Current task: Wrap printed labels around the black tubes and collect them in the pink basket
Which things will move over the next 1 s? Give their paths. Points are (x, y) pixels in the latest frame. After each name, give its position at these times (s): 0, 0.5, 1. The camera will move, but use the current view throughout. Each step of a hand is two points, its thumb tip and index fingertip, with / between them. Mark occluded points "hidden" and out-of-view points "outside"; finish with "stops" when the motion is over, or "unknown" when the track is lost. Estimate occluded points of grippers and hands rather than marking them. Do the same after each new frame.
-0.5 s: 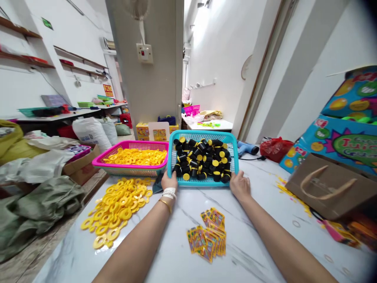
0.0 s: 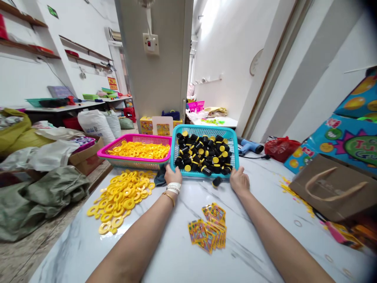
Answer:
left hand: (176, 168)/(171, 164) (176, 171)/(175, 171) (174, 175)/(169, 166)

